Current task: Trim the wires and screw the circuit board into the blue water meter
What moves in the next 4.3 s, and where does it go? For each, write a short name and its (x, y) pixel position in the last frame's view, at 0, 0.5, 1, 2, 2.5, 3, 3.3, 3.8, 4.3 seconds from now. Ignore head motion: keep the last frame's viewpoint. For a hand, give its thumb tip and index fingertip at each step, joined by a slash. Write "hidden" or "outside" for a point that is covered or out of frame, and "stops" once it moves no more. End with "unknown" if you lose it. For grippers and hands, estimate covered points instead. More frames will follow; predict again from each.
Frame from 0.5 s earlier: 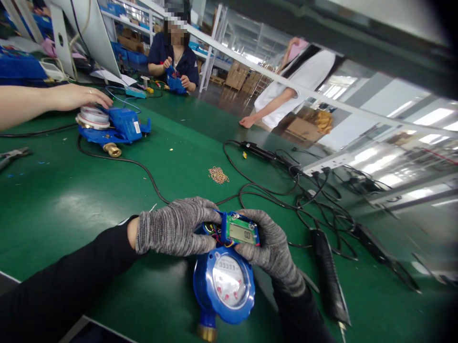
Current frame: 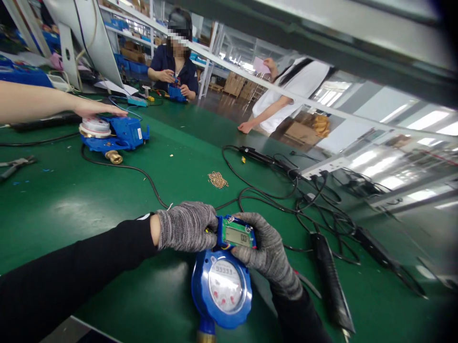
left hand: (219, 241)/(219, 237) (216, 236)/(218, 233) (229, 252)/(229, 211) (221, 245)/(229, 214) (220, 248)/(228, 215) (223, 244)/(228, 219) (223, 244)/(229, 218) (222, 242)/(229, 218) (222, 249)/(225, 216)

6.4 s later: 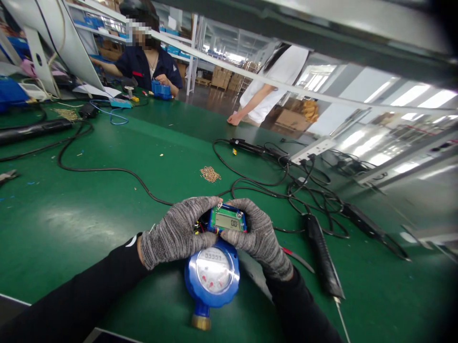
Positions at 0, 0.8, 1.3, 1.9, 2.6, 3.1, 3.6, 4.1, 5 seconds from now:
left hand: (216, 236)/(220, 202) (225, 232)/(222, 204) (212, 233)/(208, 226) (215, 229)/(212, 221) (205, 219)/(209, 207) (207, 220)/(209, 211) (214, 240)/(215, 203) (219, 236)/(224, 209) (204, 239)/(209, 209)

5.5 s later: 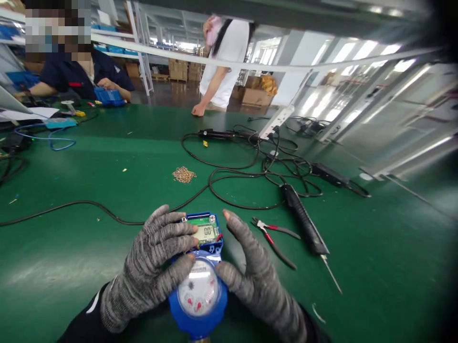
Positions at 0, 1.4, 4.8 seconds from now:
blue water meter: (198, 279) (198, 278) (198, 248)
left hand: (185, 253)/(197, 243) (176, 262)/(176, 255) (175, 241)/(183, 243)
right hand: (216, 267)/(228, 218) (196, 242)/(205, 216) (210, 220)/(200, 220)

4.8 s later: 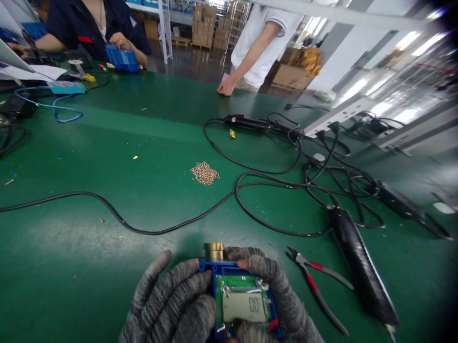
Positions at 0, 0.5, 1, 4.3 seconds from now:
blue water meter: (233, 324) outside outside outside
green circuit board with LCD: (243, 303) (246, 305) (245, 307) (242, 328)
left hand: (198, 307)/(210, 307) outside/(226, 311) outside/(231, 322) outside/(222, 321)
right hand: (248, 269)/(229, 257) outside/(250, 274) (382, 255)/(382, 235) unknown

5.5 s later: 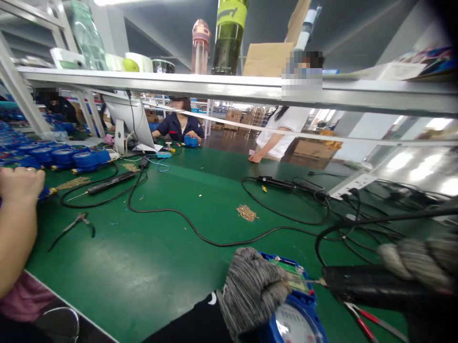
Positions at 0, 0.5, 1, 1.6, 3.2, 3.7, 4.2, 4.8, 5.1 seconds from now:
blue water meter: (290, 313) (291, 317) (293, 321) (294, 323) (284, 300) stops
black electric screwdriver: hidden hidden outside outside hidden hidden outside (431, 223) (410, 223)
small brass screw: hidden hidden hidden hidden hidden hidden (237, 216) (253, 238) (254, 237)

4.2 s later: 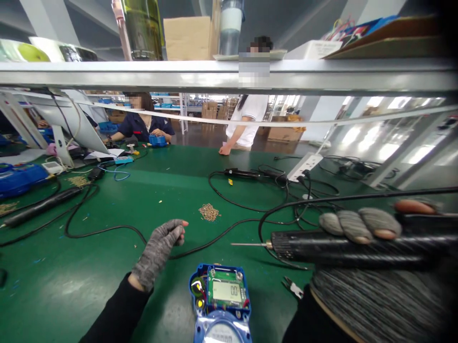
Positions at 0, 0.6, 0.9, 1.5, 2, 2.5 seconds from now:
blue water meter: (222, 314) (222, 314) (222, 314) (222, 314) (223, 328) (227, 332)
black electric screwdriver: (372, 248) (325, 231) (308, 232) (310, 244) (252, 211) (211, 200)
small brass screw: (187, 224) (191, 252) (189, 253) (192, 259) hidden hidden
left hand: (185, 226)/(185, 224) (183, 252)/(184, 245) (186, 254)/(188, 252) (187, 256)/(192, 256) (206, 328)/(212, 264) (206, 333)/(214, 270)
right hand: outside/(420, 212) (346, 216)/(309, 204) (340, 216)/(308, 206) (350, 227)/(308, 206) (253, 182)/(253, 182) (199, 183)/(211, 182)

